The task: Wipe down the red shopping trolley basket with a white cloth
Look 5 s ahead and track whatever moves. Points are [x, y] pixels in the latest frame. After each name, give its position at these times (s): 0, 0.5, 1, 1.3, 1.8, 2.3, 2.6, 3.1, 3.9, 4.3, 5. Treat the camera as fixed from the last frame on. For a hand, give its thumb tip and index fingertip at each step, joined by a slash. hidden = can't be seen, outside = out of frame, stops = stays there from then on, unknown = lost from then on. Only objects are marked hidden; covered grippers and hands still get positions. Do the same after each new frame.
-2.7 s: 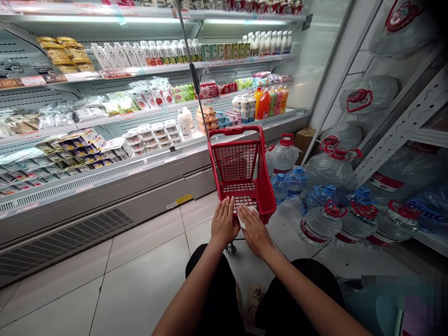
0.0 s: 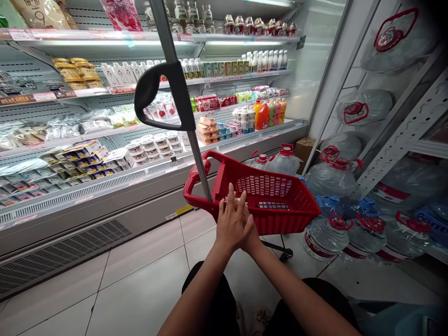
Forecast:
red shopping trolley: [253, 198] [252, 198] [257, 200] [255, 198] [254, 197] [247, 195] [244, 192] [243, 193] [236, 196] [236, 195] [232, 194]
white cloth: hidden [279, 213] [245, 206] [299, 217] [249, 210] [264, 211] [265, 212] [285, 228] [274, 220] [274, 220] [241, 237]
left hand: [249, 215]/[245, 193] [242, 212]/[238, 195] [249, 216]/[244, 193] [245, 218]/[245, 200] [243, 216]/[243, 198] [249, 216]/[247, 199] [241, 213]/[244, 196] [245, 211]/[241, 195] [231, 217]/[230, 202] [235, 218]/[230, 200] [232, 225]/[230, 208]

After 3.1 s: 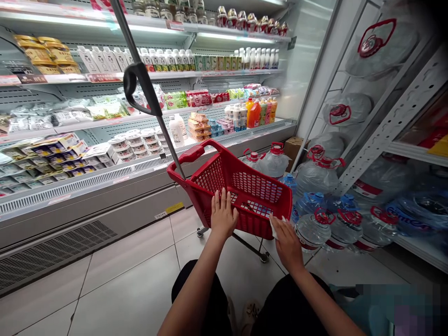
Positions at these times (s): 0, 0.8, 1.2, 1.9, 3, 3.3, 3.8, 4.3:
red shopping trolley: [234, 191] [227, 194] [227, 193] [223, 193] [216, 194] [221, 197] [227, 199] [227, 200]
white cloth: [275, 226] [265, 218] [265, 218] [232, 236] [223, 234] [219, 229] [225, 226] [242, 204]
left hand: [237, 210]/[233, 194] [222, 216]/[221, 201] [226, 217]/[221, 199] [224, 224]/[221, 207] [197, 217]/[193, 202] [200, 220]/[194, 206] [224, 230]/[218, 212] [213, 226]/[208, 209]
right hand: [280, 235]/[271, 216] [276, 235]/[259, 219] [280, 232]/[263, 221] [250, 247]/[229, 237] [234, 247]/[214, 236] [231, 235]/[212, 230] [233, 236]/[219, 226] [252, 219]/[238, 205]

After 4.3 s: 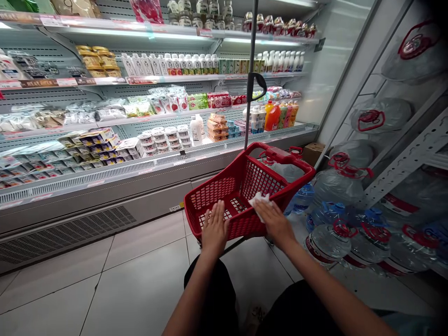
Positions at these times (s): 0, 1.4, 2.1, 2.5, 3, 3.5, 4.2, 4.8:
red shopping trolley: [244, 196] [241, 195] [242, 194] [241, 194] [235, 193] [229, 187] [234, 191] [236, 186]
white cloth: [258, 202] [275, 192] [268, 195] [303, 173] [253, 194] [249, 187] [251, 192] [253, 219]
left hand: [228, 220]/[225, 202] [249, 215]/[246, 197] unknown
right hand: [267, 217]/[254, 202] [289, 207]/[273, 190] [284, 210]/[266, 196] [309, 189]/[300, 171] [264, 211]/[250, 197] [256, 202]/[242, 189] [261, 205]/[245, 194] [259, 239]/[246, 221]

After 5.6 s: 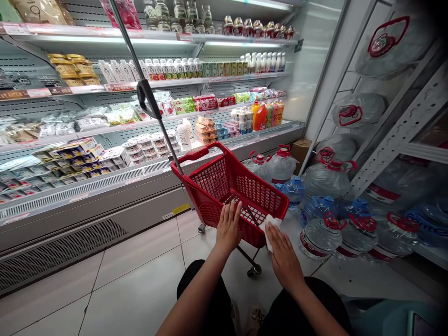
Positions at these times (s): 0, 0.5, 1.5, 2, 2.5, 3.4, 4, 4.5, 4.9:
red shopping trolley: [231, 194] [235, 198] [241, 198] [243, 197] [245, 197] [243, 197] [234, 196] [230, 194] [230, 193]
white cloth: [270, 227] [281, 226] [254, 207] [233, 204] [239, 206] [249, 209] [241, 209] [283, 216] [259, 215]
left hand: [241, 230]/[241, 204] [239, 224]/[239, 203] [230, 217]/[228, 193] [246, 225]/[238, 194] [246, 222]/[236, 194] [226, 211]/[225, 195] [235, 218]/[237, 202] [229, 212]/[231, 197] [239, 219]/[244, 204]
right hand: [274, 246]/[268, 225] [287, 239]/[281, 219] [255, 222]/[249, 204] [233, 218]/[227, 200] unknown

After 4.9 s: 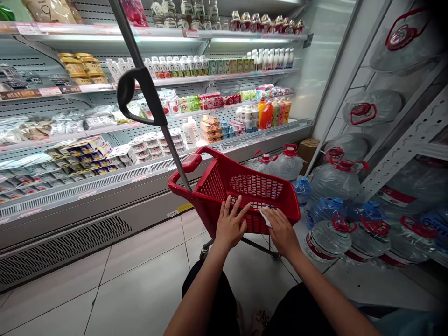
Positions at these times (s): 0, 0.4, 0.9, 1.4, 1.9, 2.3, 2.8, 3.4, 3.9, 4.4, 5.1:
red shopping trolley: [236, 193] [232, 194] [228, 198] [226, 192] [226, 191] [222, 196] [226, 196] [228, 200] [226, 202] [224, 197] [226, 196]
white cloth: [265, 216] [267, 231] [271, 221] [253, 228] [250, 229] [221, 237] [228, 220] [260, 193] [282, 180] [260, 204] [257, 186]
left hand: [244, 220]/[250, 204] [234, 212]/[231, 198] [229, 223]/[228, 207] [252, 237]/[245, 216] [243, 242]/[242, 222] [204, 228]/[204, 213] [235, 234]/[222, 213] [225, 225]/[216, 207] [235, 225]/[234, 207] [233, 214]/[227, 196] [251, 218]/[243, 196]
right hand: [271, 224]/[260, 208] [279, 249]/[266, 230] [289, 232]/[273, 217] [273, 237]/[255, 227] [263, 235]/[247, 230] [239, 246]/[222, 242] [241, 229]/[228, 222] [273, 209]/[257, 196] [295, 188]/[278, 181] [287, 212]/[265, 207] [276, 200]/[258, 188]

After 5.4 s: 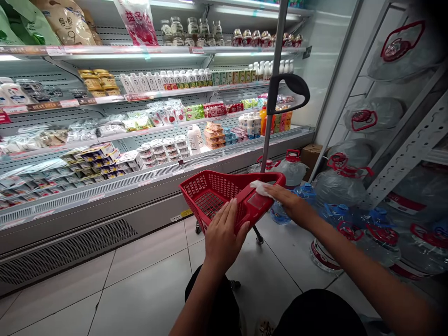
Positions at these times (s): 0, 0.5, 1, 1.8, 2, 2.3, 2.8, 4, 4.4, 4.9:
red shopping trolley: [230, 200] [227, 199] [222, 198] [225, 212] [233, 209] [240, 205] [246, 200] [253, 205] [253, 201] [250, 202]
white cloth: [260, 189] [249, 200] [255, 197] [262, 201] [249, 208] [229, 228] [218, 224] [216, 226] [249, 252] [216, 244]
left hand: [247, 222]/[239, 198] [246, 222]/[234, 195] [243, 224]/[236, 201] [216, 221]/[210, 205] [212, 227]/[206, 215] [223, 234]/[227, 216] [205, 231]/[215, 220] [207, 233]/[217, 224] [238, 261]/[247, 246] [212, 244]/[218, 240]
right hand: [281, 201]/[261, 191] [267, 212]/[250, 203] [269, 211]/[254, 196] [267, 218]/[254, 201] [257, 225]/[244, 208] [233, 240]/[220, 224] [254, 206]/[251, 206] [253, 216]/[253, 201] [244, 215]/[243, 200] [237, 217]/[236, 201]

